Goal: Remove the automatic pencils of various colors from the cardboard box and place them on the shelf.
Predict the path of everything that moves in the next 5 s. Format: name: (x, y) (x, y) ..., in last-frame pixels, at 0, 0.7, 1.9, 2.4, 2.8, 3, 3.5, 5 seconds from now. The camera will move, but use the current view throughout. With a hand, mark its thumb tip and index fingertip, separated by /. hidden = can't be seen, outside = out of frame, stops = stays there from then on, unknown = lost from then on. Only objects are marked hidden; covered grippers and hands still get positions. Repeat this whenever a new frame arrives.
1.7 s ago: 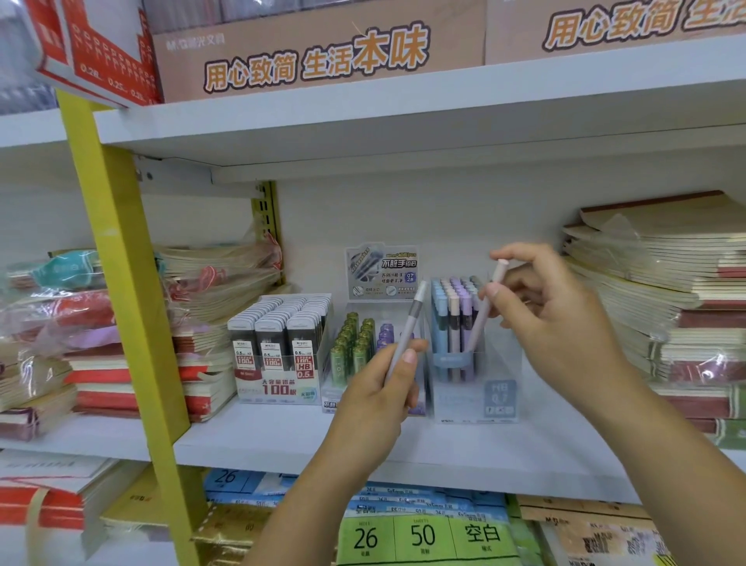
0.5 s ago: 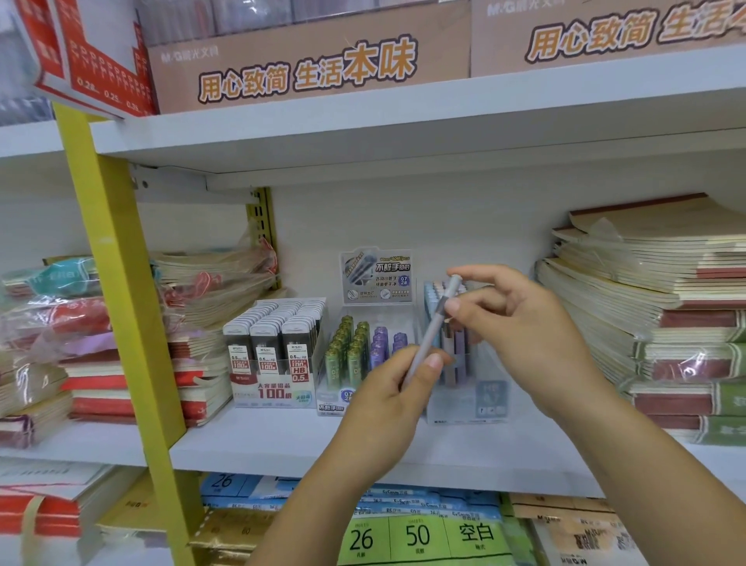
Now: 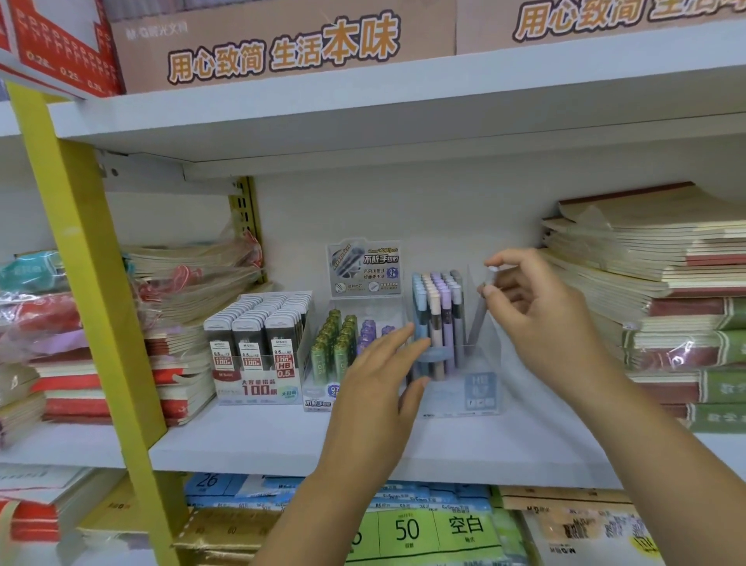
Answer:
left hand: (425, 376)/(429, 330) (425, 379)/(429, 333) outside outside outside outside outside outside
right hand: (482, 287)/(483, 268) (468, 291)/(469, 269) outside outside outside outside outside outside

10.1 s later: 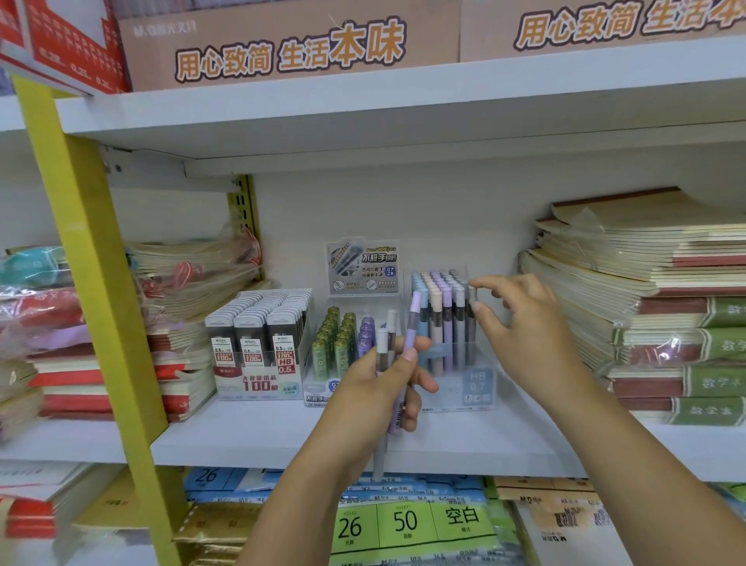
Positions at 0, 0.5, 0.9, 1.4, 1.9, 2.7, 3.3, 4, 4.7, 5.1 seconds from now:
bunch of pastel mechanical pencils: (395, 368) (409, 370) (392, 382) (359, 380) (357, 379) (390, 379) hidden hidden hidden hidden
purple mechanical pencil: (408, 352) (425, 354) (447, 329) (478, 302) (463, 324) hidden hidden hidden hidden hidden
grey mechanical pencil: hidden hidden hidden hidden hidden (406, 348) (504, 289) (487, 318) hidden hidden
light grey mechanical pencil: hidden hidden hidden hidden hidden hidden (384, 398) (380, 377) (427, 365) (509, 286)
left hand: (410, 347)/(432, 344) (430, 342)/(454, 337) (426, 347)/(442, 346) (376, 347)/(380, 368) (375, 344)/(396, 348) (408, 350)/(430, 360) (408, 361)/(411, 367) (389, 352)/(416, 340) (435, 360)/(450, 339) (432, 356)/(431, 320)
right hand: (475, 303)/(470, 280) (457, 288)/(446, 268) (457, 284)/(467, 256) (484, 272)/(499, 246) (468, 294)/(462, 274) (441, 301)/(427, 296) (517, 253)/(513, 239) (486, 291)/(496, 267) (458, 300)/(446, 283) (537, 249)/(545, 225)

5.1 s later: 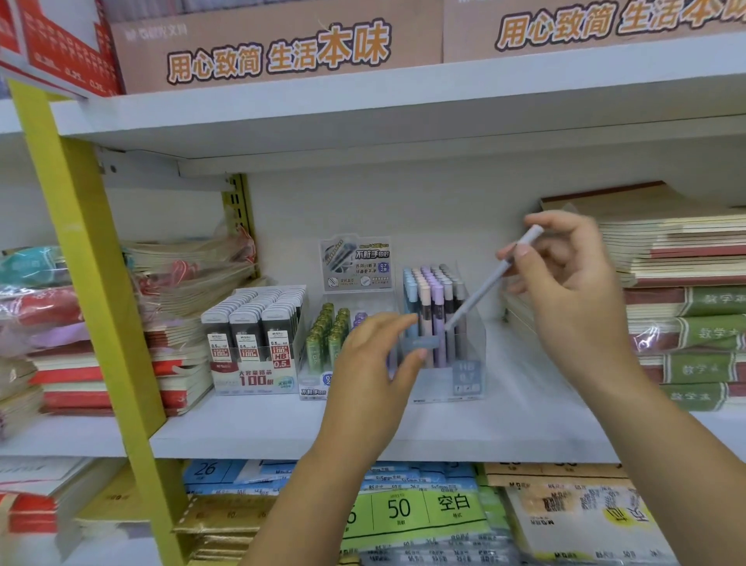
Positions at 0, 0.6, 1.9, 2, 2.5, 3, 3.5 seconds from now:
light grey mechanical pencil: (493, 279) (465, 313) hidden hidden hidden hidden hidden
left hand: (422, 348)/(421, 314) (420, 365)/(420, 319) (374, 359)/(363, 311) (366, 365)/(355, 314) (269, 331)/(264, 290) (256, 324)/(249, 283) (279, 322)/(283, 283)
right hand: (520, 242)/(526, 219) (467, 284)/(467, 260) (414, 321)/(425, 257) (414, 323)/(418, 273) (311, 342)/(316, 301) (262, 314)/(262, 280) (321, 335)/(326, 296)

